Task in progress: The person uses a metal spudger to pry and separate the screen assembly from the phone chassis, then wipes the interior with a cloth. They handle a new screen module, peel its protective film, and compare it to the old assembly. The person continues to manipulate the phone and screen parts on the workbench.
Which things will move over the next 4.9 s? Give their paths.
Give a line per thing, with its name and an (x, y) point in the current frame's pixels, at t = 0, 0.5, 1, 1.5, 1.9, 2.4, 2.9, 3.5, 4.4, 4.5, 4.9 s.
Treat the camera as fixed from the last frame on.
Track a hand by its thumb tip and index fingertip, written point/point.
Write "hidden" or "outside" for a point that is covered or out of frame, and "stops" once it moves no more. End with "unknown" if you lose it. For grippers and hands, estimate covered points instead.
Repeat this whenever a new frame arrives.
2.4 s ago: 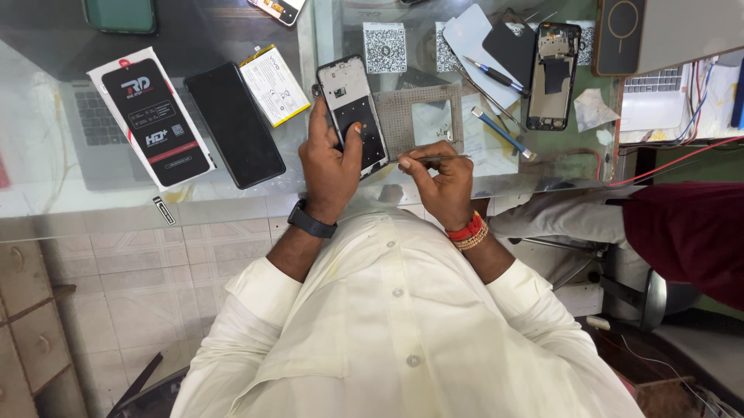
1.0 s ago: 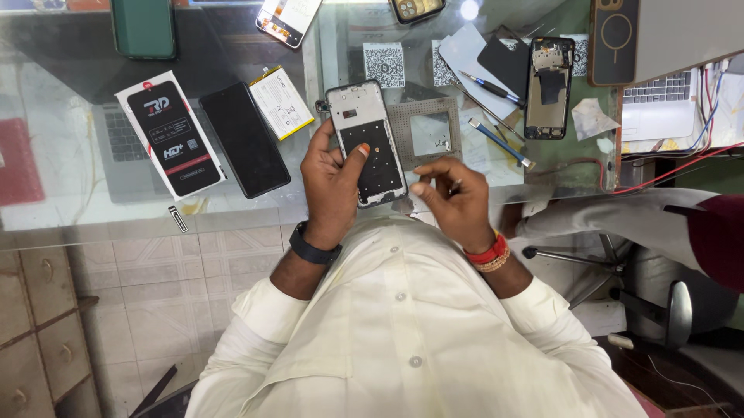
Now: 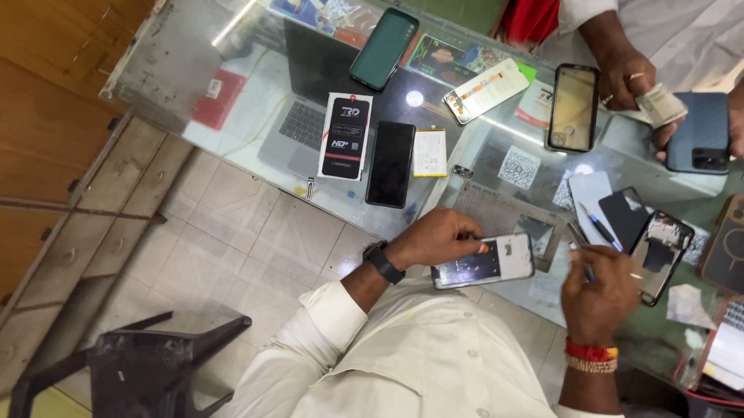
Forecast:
silver and black phone chassis: (482, 260) (499, 232) (483, 212) (476, 206) (472, 201) (472, 201) (472, 201) (472, 201) (472, 201) (472, 201) (474, 209)
new screen module with black printed film and orange back: (345, 137) (345, 137) (345, 128) (337, 126) (337, 131) (318, 148) (297, 122) (406, 168) (569, 217) (566, 219) (558, 244)
black smartphone: (391, 165) (391, 165) (391, 165) (391, 165) (391, 165) (383, 152) (352, 138) stops
left hand: (485, 250)/(483, 241) (407, 178)/(407, 167) (369, 158)/(330, 100) (352, 151)/(329, 102) (344, 136)/(337, 119) (325, 146)/(324, 126) (298, 121)/(296, 104) (419, 182)/(403, 170) (405, 191)/(406, 190) (417, 199)/(414, 194) (438, 182)/(488, 173)
right hand: (568, 252)/(575, 256) (537, 238)/(542, 229) (500, 227)/(519, 227) (483, 225)/(499, 224) (379, 198)/(422, 170) (365, 187)/(415, 140) (341, 173)/(366, 118) (387, 226)/(442, 175) (516, 253)/(556, 212) (516, 253)/(553, 214) (521, 278)/(538, 243)

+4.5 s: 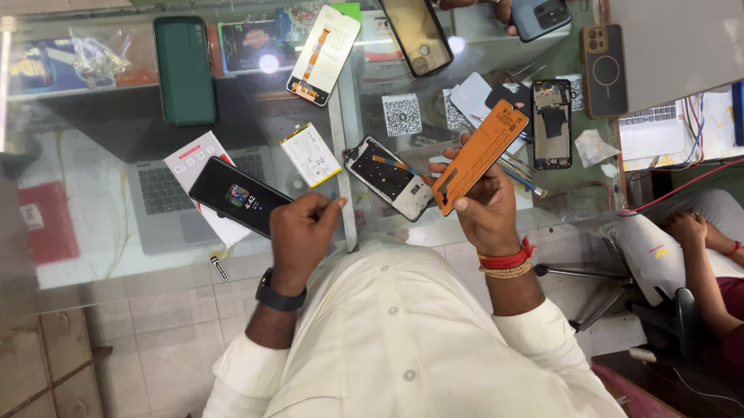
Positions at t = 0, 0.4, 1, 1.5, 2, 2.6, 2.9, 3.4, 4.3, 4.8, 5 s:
silver and black phone chassis: (389, 178) (396, 181) (388, 183) (371, 188) (353, 179) (342, 177) (347, 180) (379, 189) (398, 190) (388, 183) (382, 181)
new screen module with black printed film and orange back: (480, 158) (485, 177) (443, 172) (447, 181) (459, 187) (495, 181) (493, 189) (438, 206) (416, 198) (403, 189) (394, 187)
left hand: (340, 202)/(334, 198) (347, 170)/(385, 135) (351, 199)/(378, 132) (351, 214)/(332, 119) (340, 213)/(347, 126) (329, 215)/(342, 124) (342, 226)/(350, 127) (382, 234)/(382, 141) (408, 227)/(404, 152) (399, 223)/(400, 152) (393, 219)/(395, 151)
right hand: (455, 200)/(463, 141) (471, 214)/(465, 169) (436, 202)/(426, 165) (450, 226)/(424, 168) (448, 246)/(437, 172) (459, 239)/(490, 158) (460, 246)/(493, 163) (422, 244)/(447, 166) (403, 244)/(426, 167) (400, 242)/(413, 174) (396, 239)/(405, 173)

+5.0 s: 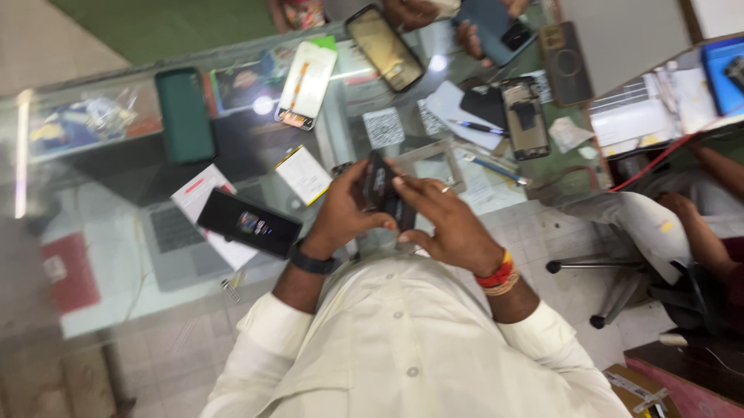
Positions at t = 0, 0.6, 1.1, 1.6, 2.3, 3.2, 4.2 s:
silver and black phone chassis: (375, 188) hidden hidden hidden (404, 186) (407, 186) (414, 189)
new screen module with black printed film and orange back: (388, 193) (377, 177) (389, 175) (393, 182) (407, 186) (409, 187) (414, 200)
left hand: (393, 224)/(386, 162) (335, 156)/(384, 134) (342, 154)/(411, 127) (360, 192)/(401, 135) (411, 173)/(400, 164) (412, 190)/(406, 182) (406, 177)/(404, 172)
right hand: (397, 243)/(397, 179) (406, 217)/(405, 191) (411, 219)/(407, 199) (435, 205)/(423, 188) (427, 197)/(423, 187) (431, 188)/(428, 169) (431, 177)/(429, 166)

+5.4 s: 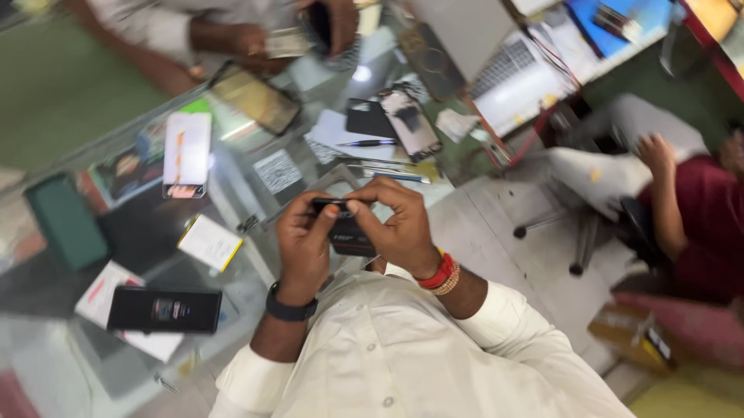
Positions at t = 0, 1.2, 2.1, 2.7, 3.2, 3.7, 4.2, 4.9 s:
silver and black phone chassis: (346, 217) hidden (324, 216) (334, 235) (340, 236) (300, 229) (294, 234) (296, 218)
new screen module with black printed film and orange back: (351, 228) (342, 221) (328, 217) (337, 245) (341, 249) (304, 234) (295, 237) (297, 221)
left hand: (336, 205)/(334, 200) (315, 198)/(312, 196) (334, 213)/(326, 210) (345, 225)/(344, 215) (347, 229)/(349, 218) (314, 224)/(313, 213) (306, 231)/(304, 218) (291, 222)/(287, 214)
right hand: (355, 204)/(352, 198) (372, 247)/(367, 234) (355, 216)/(353, 199) (350, 217)/(344, 215) (350, 220)/(349, 218) (326, 224)/(320, 213) (309, 233)/(311, 220) (309, 221)/(309, 200)

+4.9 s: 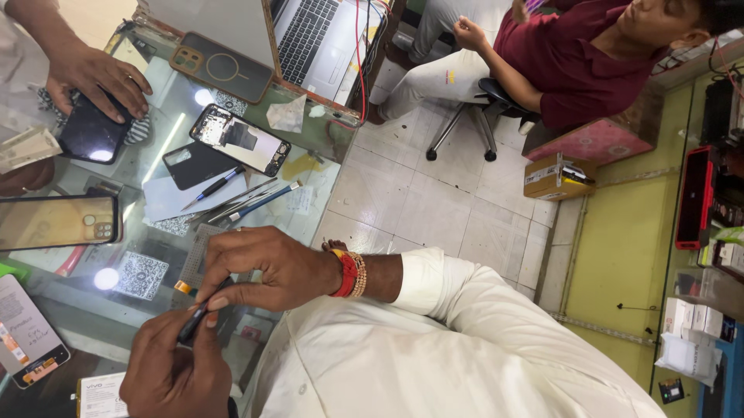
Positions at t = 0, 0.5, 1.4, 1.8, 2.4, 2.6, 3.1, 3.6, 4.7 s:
silver and black phone chassis: (202, 313) hidden hidden hidden hidden (241, 294) (247, 293) (253, 289) (258, 306)
new screen module with black printed film and orange back: (206, 316) (213, 291) (233, 272) (241, 270) (238, 280) (243, 290) (252, 287) (256, 285) (263, 305)
left hand: (205, 315)/(195, 311) (154, 307)/(151, 303) (182, 272)/(183, 288) (180, 276)/(186, 290) (216, 317)/(164, 253) (241, 314)/(184, 250) (277, 314)/(195, 248) (304, 312)/(217, 250) (298, 350)/(245, 259)
right hand: (214, 313)/(198, 292) (282, 280)/(265, 247) (285, 258)/(280, 254) (292, 253)/(285, 252) (291, 258)/(276, 249) (286, 294)/(242, 265) (277, 301)/(239, 305) (268, 297)/(232, 273) (263, 303)/(243, 283)

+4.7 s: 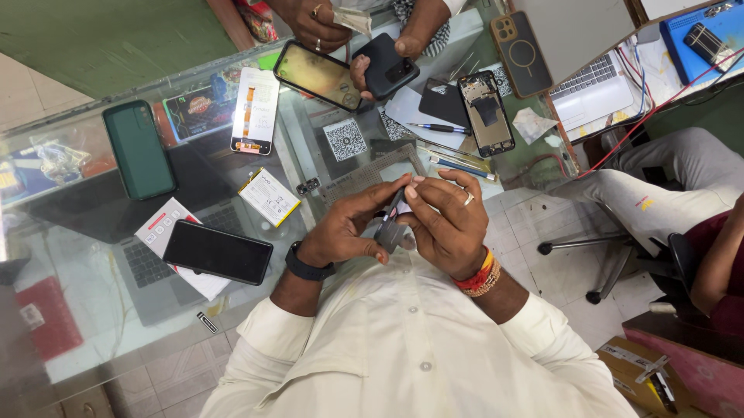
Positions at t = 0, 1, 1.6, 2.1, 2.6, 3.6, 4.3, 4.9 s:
silver and black phone chassis: (391, 216) (386, 211) (393, 202) (390, 196) hidden hidden hidden hidden
new screen module with black printed film and orange back: (394, 218) (389, 222) (397, 210) (393, 204) (367, 185) (372, 175) (372, 184) (383, 195)
left hand: (385, 267)/(405, 180) (379, 212)/(404, 174) (390, 204)/(396, 172) (375, 184)/(374, 175) (321, 159)/(327, 152) (337, 161)/(326, 156) (352, 194)/(350, 135) (375, 208)/(363, 141)
right hand: (395, 217)/(405, 192) (396, 208)/(413, 190) (415, 191)/(406, 184) (404, 192)/(405, 175) (384, 232)/(407, 180) (412, 195)/(402, 177) (407, 228)/(394, 174) (395, 264)/(374, 197)

